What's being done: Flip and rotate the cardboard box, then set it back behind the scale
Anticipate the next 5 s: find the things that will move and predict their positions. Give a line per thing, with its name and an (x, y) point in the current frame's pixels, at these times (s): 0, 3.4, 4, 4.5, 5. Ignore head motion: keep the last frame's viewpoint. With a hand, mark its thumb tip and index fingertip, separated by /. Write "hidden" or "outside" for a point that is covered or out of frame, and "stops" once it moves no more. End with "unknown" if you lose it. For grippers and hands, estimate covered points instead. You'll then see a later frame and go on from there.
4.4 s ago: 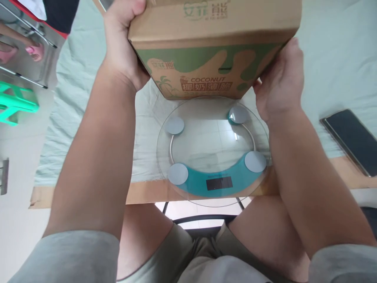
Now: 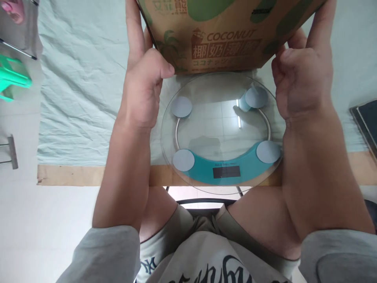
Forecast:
brown cardboard box with green print: (227, 28) (245, 81) (245, 81) (248, 82) outside

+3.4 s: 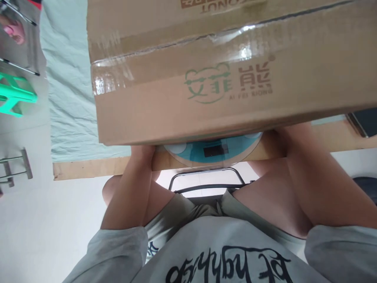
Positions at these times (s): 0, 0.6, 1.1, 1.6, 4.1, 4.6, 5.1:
brown cardboard box with green print: (230, 67) (230, 67) (225, 63) outside outside outside hidden

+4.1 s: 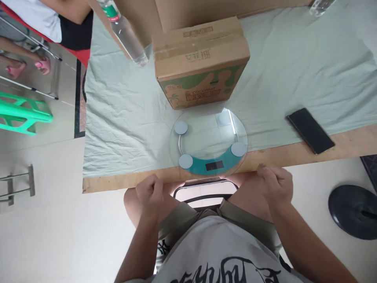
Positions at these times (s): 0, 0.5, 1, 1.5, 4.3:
brown cardboard box with green print: (200, 63) (201, 61) (222, 51) (216, 137) (205, 63)
left hand: (160, 175)/(152, 191) (164, 74)/(156, 65) (142, 104)/(163, 76) (153, 206)/(166, 150) unknown
right hand: (260, 165)/(264, 180) (226, 86)/(241, 50) (257, 102)/(292, 27) (264, 170)/(264, 126) (249, 66)/(247, 58)

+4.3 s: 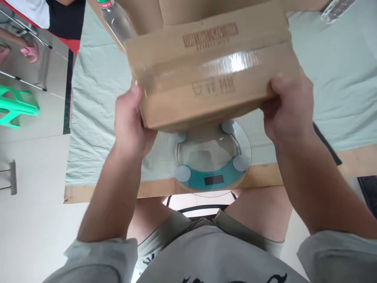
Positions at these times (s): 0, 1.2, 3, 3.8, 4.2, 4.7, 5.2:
brown cardboard box with green print: (211, 69) (204, 64) (204, 64) (204, 61) (213, 48) (222, 144) (217, 135)
right hand: (265, 78)/(260, 67) (266, 86)/(256, 87) (274, 171)/(267, 172) (238, 72)/(250, 42) (265, 84)/(277, 39) (302, 187)/(286, 123) (305, 167)/(282, 148)

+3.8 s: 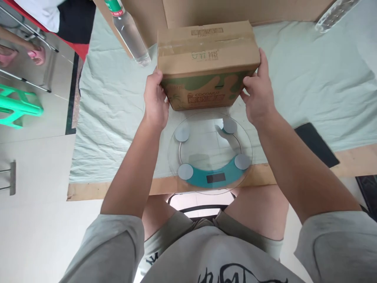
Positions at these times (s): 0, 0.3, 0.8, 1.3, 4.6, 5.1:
brown cardboard box with green print: (206, 64) (216, 53) (224, 140) (219, 133) (205, 91) (205, 74)
left hand: (162, 72)/(168, 65) (149, 73)/(166, 81) (144, 264)/(181, 168) (127, 190)/(143, 160) (154, 72)/(174, 62) (147, 71)/(154, 76)
right hand: (238, 75)/(249, 49) (264, 85)/(274, 46) (299, 177)/(283, 121) (302, 162)/(280, 146) (270, 77)/(248, 72) unknown

